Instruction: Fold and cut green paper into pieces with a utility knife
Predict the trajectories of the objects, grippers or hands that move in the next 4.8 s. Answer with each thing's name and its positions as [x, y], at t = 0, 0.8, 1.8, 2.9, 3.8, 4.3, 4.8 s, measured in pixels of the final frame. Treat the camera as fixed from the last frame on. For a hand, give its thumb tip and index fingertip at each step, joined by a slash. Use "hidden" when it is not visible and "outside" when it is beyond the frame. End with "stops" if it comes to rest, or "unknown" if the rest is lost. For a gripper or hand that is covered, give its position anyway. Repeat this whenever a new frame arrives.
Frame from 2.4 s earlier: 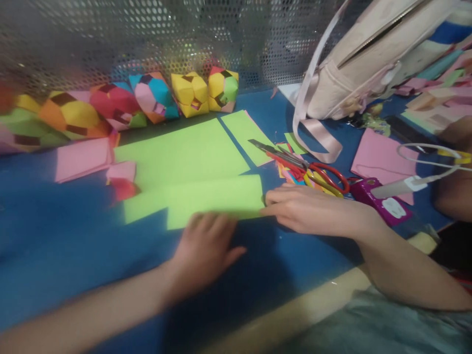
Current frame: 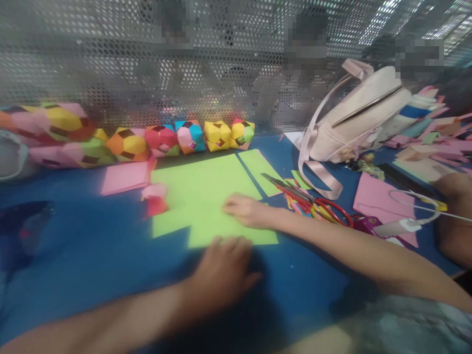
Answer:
green paper sheet: [232, 225] [234, 225] [230, 223] [225, 219] [232, 214] [238, 215] [238, 221]
left hand: [257, 275]/[250, 246] [257, 276]/[250, 246] [253, 272]/[250, 247] [227, 225]/[224, 214] [204, 207]/[197, 206] [204, 197]/[196, 210] [205, 202]/[191, 216]
right hand: [231, 211]/[221, 215] [201, 209]/[197, 215] [265, 202]/[258, 204] [244, 214]/[242, 226] [263, 203]/[277, 208] [264, 195]/[271, 203] [264, 192]/[264, 200]

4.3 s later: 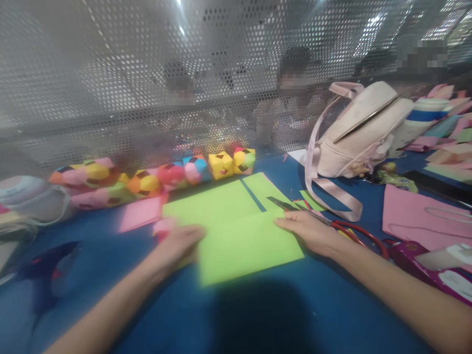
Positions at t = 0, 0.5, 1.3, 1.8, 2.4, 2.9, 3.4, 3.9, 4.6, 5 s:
green paper sheet: [245, 248] [246, 254] [240, 252] [242, 253] [240, 258] [242, 259] [241, 258] [241, 257] [243, 251] [243, 252]
left hand: [209, 230]/[203, 243] [211, 234]/[198, 250] [240, 289]/[247, 283] [234, 284]/[233, 296] [210, 295]/[221, 301] [239, 323]/[252, 310] [236, 313]/[232, 298] [229, 295]/[215, 305] [233, 267]/[229, 241] [233, 262]/[230, 241]
right hand: [270, 223]/[280, 231] [271, 219]/[273, 228] [265, 238]/[255, 235] [255, 289]/[261, 297] [281, 279]/[285, 294] [257, 309]/[248, 302] [286, 298]/[279, 302] [296, 276]/[287, 280] [301, 216]/[302, 218] [303, 212]/[297, 206]

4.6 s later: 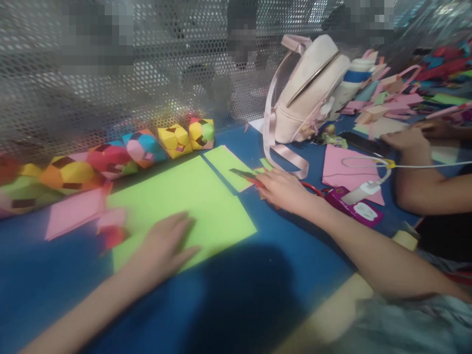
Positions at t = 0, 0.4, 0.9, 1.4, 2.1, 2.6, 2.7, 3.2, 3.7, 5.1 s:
green paper sheet: [206, 229] [205, 230] [206, 235] [206, 234] [210, 241] [211, 249] [212, 250] [213, 256] [212, 257] [189, 241]
red utility knife: [255, 181] [254, 175] [254, 192] [256, 198] [258, 199] [258, 197] [258, 198] [258, 199] [257, 199] [263, 212]
left hand: [196, 246]/[191, 223] [195, 242]/[191, 223] [195, 246]/[191, 228] [203, 253]/[193, 229] [208, 252]/[194, 228] [195, 245]/[198, 236] [195, 245]/[199, 234] [199, 247]/[201, 244] [195, 246]/[198, 246] [174, 230]/[174, 228]
right hand: [258, 185]/[259, 186] [259, 181]/[254, 176] [267, 198]/[255, 190] [269, 205]/[259, 198] [269, 204]/[260, 200] [271, 203]/[260, 197] [271, 203]/[260, 198] [270, 204]/[259, 198] [270, 204]/[259, 199] [274, 210]/[263, 211]

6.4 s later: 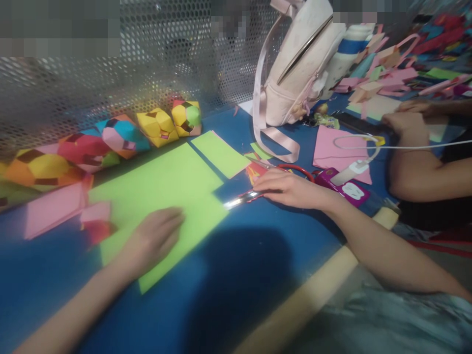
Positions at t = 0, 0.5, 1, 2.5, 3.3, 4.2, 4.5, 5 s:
red utility knife: [249, 198] [252, 198] [252, 201] [256, 214] [251, 224] [243, 234] [237, 237] [228, 244]
left hand: [176, 229]/[184, 219] [178, 229]/[184, 219] [180, 232]/[186, 220] [183, 235]/[185, 220] [185, 234]/[186, 219] stops
right hand: [262, 194]/[251, 196] [267, 194]/[254, 197] [267, 198]/[255, 200] [269, 216]/[257, 217] [266, 229]/[254, 226] [259, 239]/[244, 237] [254, 243]/[240, 239] [247, 249]/[233, 247]

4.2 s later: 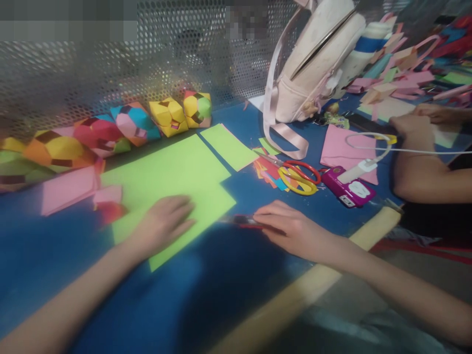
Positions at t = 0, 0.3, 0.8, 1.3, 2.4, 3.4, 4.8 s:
red utility knife: [248, 222] [242, 225] [234, 231] [228, 236] [216, 247] [209, 255] [182, 295]
right hand: [263, 228]/[249, 226] [259, 231]/[245, 227] [252, 236]/[238, 234] [249, 241]/[233, 239] [235, 251]/[221, 248] [230, 262]/[216, 258] [209, 293]/[192, 296]

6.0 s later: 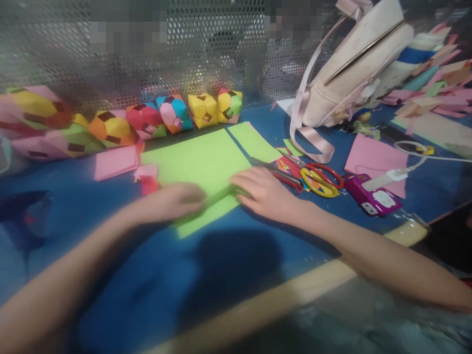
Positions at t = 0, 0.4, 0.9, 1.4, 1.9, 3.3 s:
green paper sheet: [214, 204] [213, 204] [211, 205] [210, 205] [207, 206] [216, 166]
left hand: [206, 204]/[203, 210] [193, 218]/[199, 211] [205, 220]/[204, 215] [201, 196]/[203, 190] [199, 198]/[199, 192] [165, 140]/[179, 165]
right hand: [238, 192]/[228, 184] [239, 192]/[237, 196] [244, 189]/[239, 187] [242, 201]/[238, 201] [241, 199]/[235, 198] [256, 174]/[246, 175]

